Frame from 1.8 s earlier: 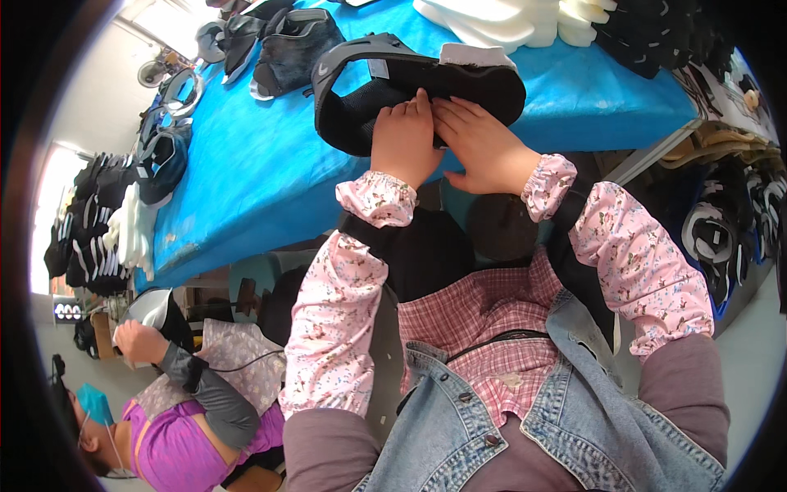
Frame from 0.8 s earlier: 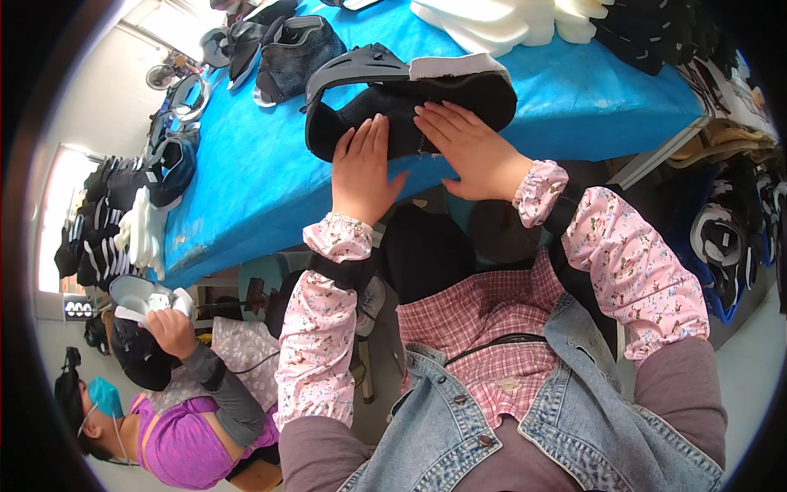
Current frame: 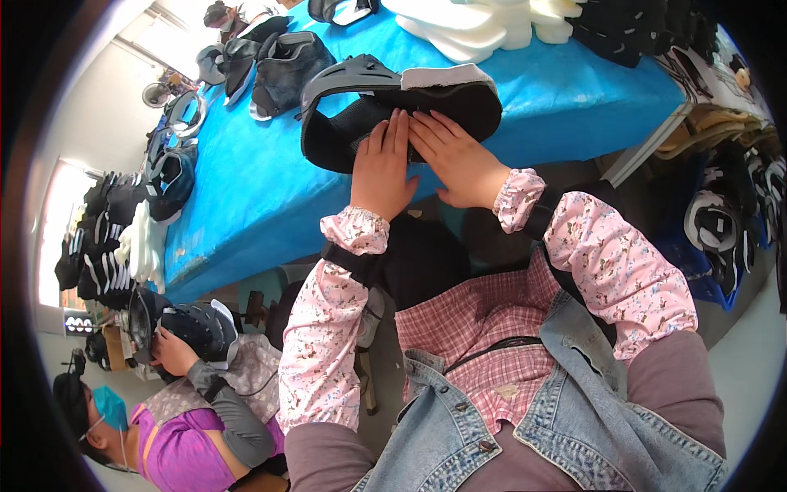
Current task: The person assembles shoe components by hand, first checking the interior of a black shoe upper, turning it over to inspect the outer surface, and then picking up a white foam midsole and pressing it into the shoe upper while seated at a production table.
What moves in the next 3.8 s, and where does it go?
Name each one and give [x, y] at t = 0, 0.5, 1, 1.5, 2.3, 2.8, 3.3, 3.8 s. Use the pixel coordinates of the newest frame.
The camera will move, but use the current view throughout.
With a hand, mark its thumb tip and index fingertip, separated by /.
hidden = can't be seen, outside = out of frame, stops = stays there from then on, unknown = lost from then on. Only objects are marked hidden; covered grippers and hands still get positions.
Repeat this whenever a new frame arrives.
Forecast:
black shoe upper with white trim: [401, 103] [399, 106] [374, 130] [408, 220] [443, 224] [477, 222] [483, 195] [491, 236]
left hand: [411, 168]/[407, 109] [416, 169]/[407, 125] [305, 251]/[318, 222] [407, 276]/[380, 244] [418, 350]/[352, 243] [414, 292]/[401, 257] [371, 308]/[260, 279] [418, 307]/[387, 271]
right hand: [441, 181]/[412, 128] [440, 181]/[409, 131] [400, 183]/[374, 166] [446, 260]/[424, 231] [471, 289]/[430, 241] [471, 264]/[444, 225] [485, 267]/[466, 239] [468, 289]/[467, 238]

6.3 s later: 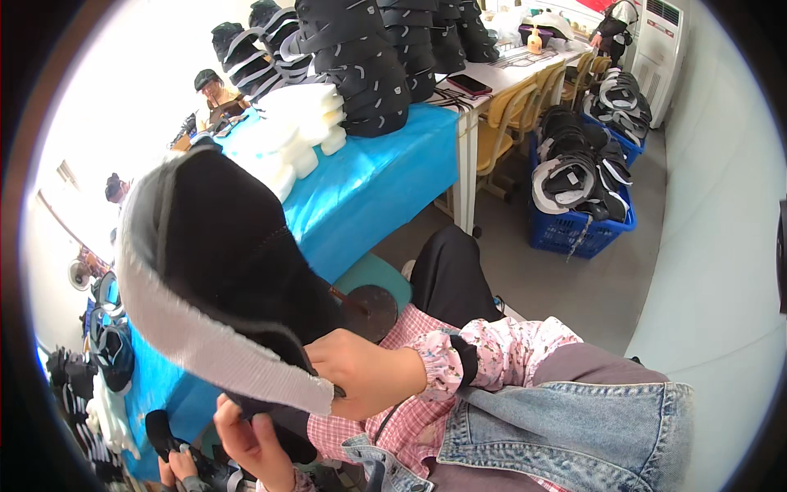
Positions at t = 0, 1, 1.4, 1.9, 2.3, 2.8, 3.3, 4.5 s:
black shoe upper with white trim: [228, 277] [303, 286] [313, 260] [331, 252] [311, 253] [307, 244] [259, 279] [250, 278]
left hand: [257, 406]/[232, 387] [256, 344]/[240, 338] [263, 324]/[247, 308] [266, 319]/[250, 310] [326, 393]/[313, 362] [290, 387]/[269, 369] [273, 367]/[262, 347] [297, 383]/[274, 362]
right hand: [307, 405]/[281, 381] [306, 345]/[296, 325] [322, 310]/[308, 279] [310, 325]/[300, 302] [333, 324]/[298, 291] [338, 337]/[294, 298] [342, 400]/[338, 390] [299, 380]/[273, 352]

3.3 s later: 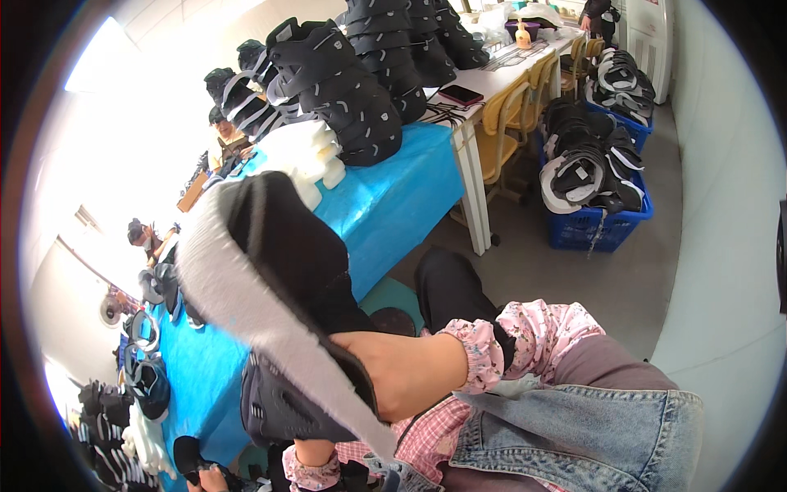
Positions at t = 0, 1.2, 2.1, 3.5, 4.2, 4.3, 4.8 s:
black shoe upper with white trim: [280, 307] [268, 309] [157, 315] [273, 312] [341, 339] [341, 348] [335, 334]
left hand: [303, 386]/[290, 369] [321, 399]/[298, 381] [244, 428]/[187, 397] [278, 372]/[277, 352] [356, 414]/[342, 370] [373, 413]/[361, 375] [369, 396]/[355, 381]
right hand: [352, 413]/[348, 404] [308, 395]/[286, 372] outside [291, 309]/[272, 295] [371, 363]/[347, 332] [373, 364]/[351, 340] [383, 373]/[355, 347]

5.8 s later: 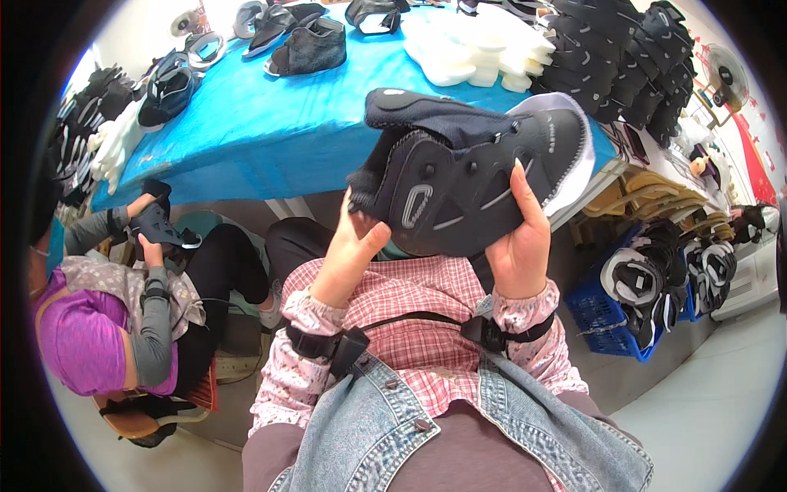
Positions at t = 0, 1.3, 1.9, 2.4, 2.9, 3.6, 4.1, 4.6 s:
black shoe upper with white trim: [467, 176] [488, 200] [503, 217] [419, 182] [331, 197] [321, 190] stops
left hand: [389, 221]/[368, 168] [421, 218]/[402, 179] [399, 199]/[390, 182] [337, 178]/[351, 175] [266, 205]/[276, 196] [286, 232]/[268, 207] [291, 228]/[271, 201] [294, 228]/[273, 201]
right hand: [524, 165]/[503, 147] [477, 216]/[461, 192] [452, 229]/[455, 210] [406, 202]/[395, 203] [317, 206]/[304, 218] [302, 203]/[293, 212] [304, 206]/[296, 214] [308, 206]/[299, 214]

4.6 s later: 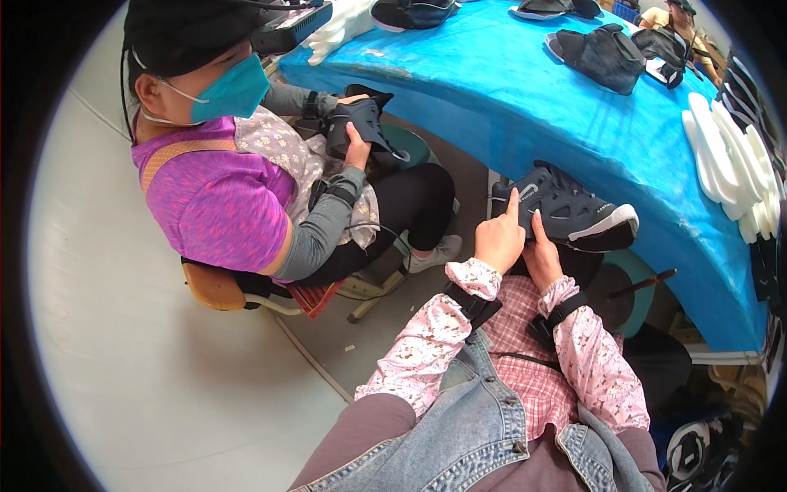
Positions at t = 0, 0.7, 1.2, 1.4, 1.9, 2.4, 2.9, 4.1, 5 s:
black shoe upper with white trim: [559, 208] [562, 209] [563, 208] [561, 212] [563, 208] [610, 239] [671, 293] [728, 366] [688, 361]
left hand: [517, 224]/[510, 186] [518, 215]/[506, 187] [530, 224]/[532, 199] [555, 267]/[563, 250] [559, 270]/[563, 259] [547, 217]/[557, 187] [643, 288]/[649, 259] [715, 353]/[724, 312] [689, 366]/[696, 334]
right hand: [539, 212]/[522, 210] [539, 210]/[521, 206] [538, 212]/[520, 207] [542, 227]/[536, 202] [542, 206]/[525, 199] [596, 246]/[572, 224] [692, 336]/[697, 292] [682, 361]/[697, 338] [728, 363]/[720, 326]

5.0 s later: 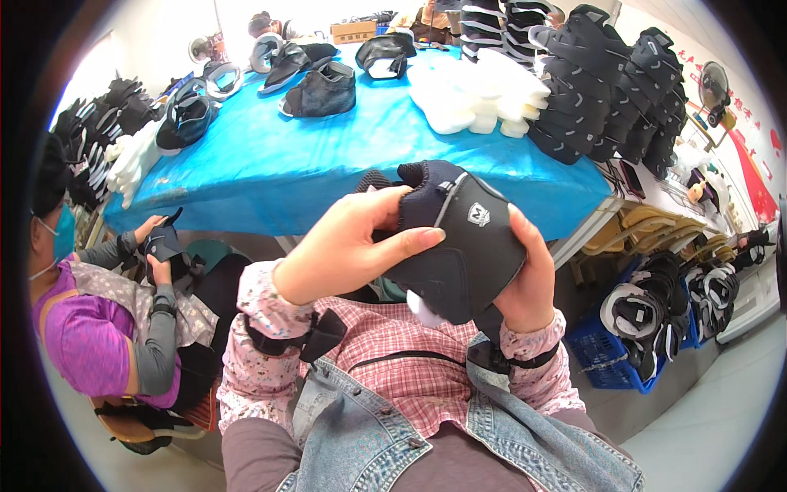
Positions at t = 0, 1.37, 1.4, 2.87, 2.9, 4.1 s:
black shoe upper with white trim: [449, 240] [447, 243] [448, 240] [444, 204] [448, 207] [418, 194]
left hand: [435, 237]/[433, 217] [420, 273]/[404, 226] [421, 273]/[403, 225] [420, 224]/[413, 214] [421, 219]/[412, 208] [397, 217]/[387, 183]
right hand: [507, 206]/[468, 194] [496, 206]/[471, 195] [495, 207]/[473, 195] [434, 229]/[444, 208] [430, 234]/[444, 210] [433, 197]/[440, 182]

